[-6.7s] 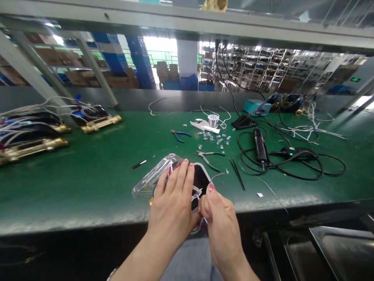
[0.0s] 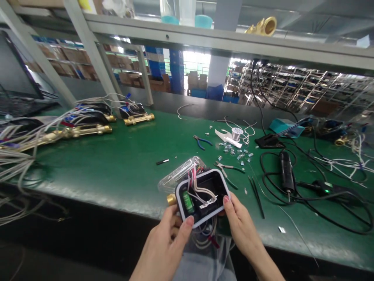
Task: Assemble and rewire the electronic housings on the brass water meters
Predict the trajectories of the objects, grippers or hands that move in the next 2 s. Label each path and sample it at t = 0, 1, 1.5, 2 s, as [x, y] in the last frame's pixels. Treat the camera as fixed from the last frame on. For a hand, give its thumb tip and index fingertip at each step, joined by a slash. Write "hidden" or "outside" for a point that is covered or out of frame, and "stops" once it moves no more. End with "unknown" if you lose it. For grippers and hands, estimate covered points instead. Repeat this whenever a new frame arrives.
brass water meter with black housing: [202, 199] [193, 212] [207, 211] [222, 210]
clear plastic meter cover: [180, 174] [149, 200] [164, 198] [177, 196]
right hand: [224, 197]/[215, 194] [203, 212]/[198, 204] unknown

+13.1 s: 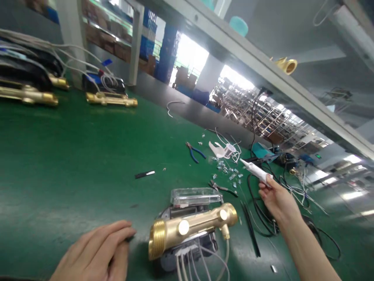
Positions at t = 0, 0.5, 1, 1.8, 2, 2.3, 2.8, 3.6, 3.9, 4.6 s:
brass water meter with black housing: [192, 234] [192, 234] [192, 234] [192, 234] [192, 234] [192, 234] [192, 234] [195, 225] stops
white glue tube: [257, 173] [228, 157] [225, 161] stops
small black plastic strip: [145, 174] [145, 174] [145, 174] [124, 196] [121, 279] [176, 280] [192, 258] [190, 258] [188, 256] [188, 254]
right hand: [265, 173]/[263, 176] [244, 154]/[244, 154] unknown

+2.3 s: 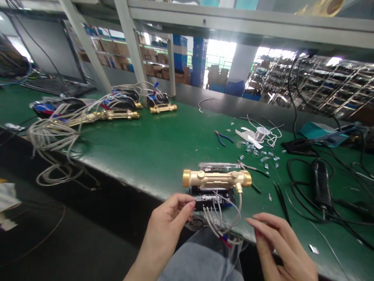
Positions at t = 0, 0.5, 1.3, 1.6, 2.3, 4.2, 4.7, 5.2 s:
small black plastic strip: [197, 203] [210, 198] [209, 199] [209, 198] [209, 198] [203, 196] [204, 197] [205, 198]
left hand: [194, 202]/[195, 204] [203, 198]/[207, 199] [190, 219]/[206, 201] [189, 216]/[205, 198] [193, 216]/[205, 199] [199, 209]/[205, 210] unknown
right hand: [260, 237]/[247, 225] [234, 240]/[218, 207] [231, 239]/[216, 203] [231, 238]/[214, 202] [230, 240]/[215, 206] [198, 148]/[199, 149] [194, 150]/[197, 151] [198, 146]/[201, 149]

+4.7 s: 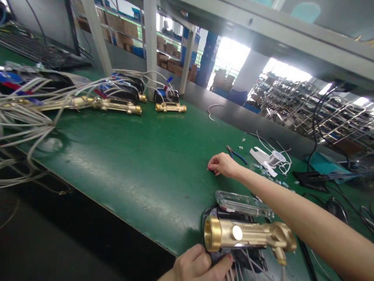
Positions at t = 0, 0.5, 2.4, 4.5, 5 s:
black electric screwdriver: [337, 209] [337, 209] [343, 228] hidden outside
right hand: [205, 168]/[208, 168] [215, 167]/[217, 170] [345, 220]/[351, 218] unknown

